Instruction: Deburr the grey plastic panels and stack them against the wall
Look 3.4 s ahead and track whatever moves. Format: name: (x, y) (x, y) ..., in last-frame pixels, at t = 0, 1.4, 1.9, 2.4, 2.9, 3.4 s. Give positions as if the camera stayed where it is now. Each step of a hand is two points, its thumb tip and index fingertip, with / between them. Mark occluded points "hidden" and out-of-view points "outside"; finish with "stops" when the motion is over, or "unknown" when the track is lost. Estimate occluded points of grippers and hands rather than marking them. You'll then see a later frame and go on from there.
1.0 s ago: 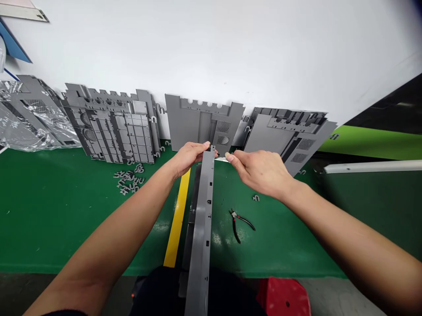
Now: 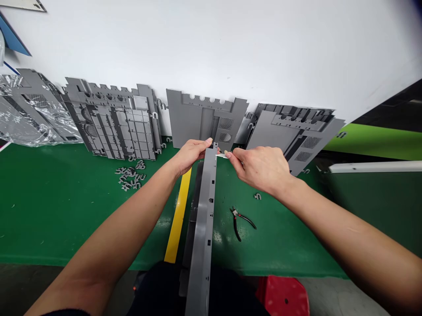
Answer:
small deburring knife: (226, 156) (227, 157) (226, 158) (226, 160) (224, 158) (236, 172)
left hand: (216, 137)/(220, 150) (219, 137)/(220, 151) (218, 137)/(220, 150) (215, 137)/(218, 150) (215, 137)/(217, 150) (219, 149)/(220, 150)
right hand: (228, 154)/(242, 167) (229, 156)/(244, 168) (228, 157)/(244, 169) (226, 158)/(240, 171) (226, 157)/(239, 170) (237, 169)/(253, 188)

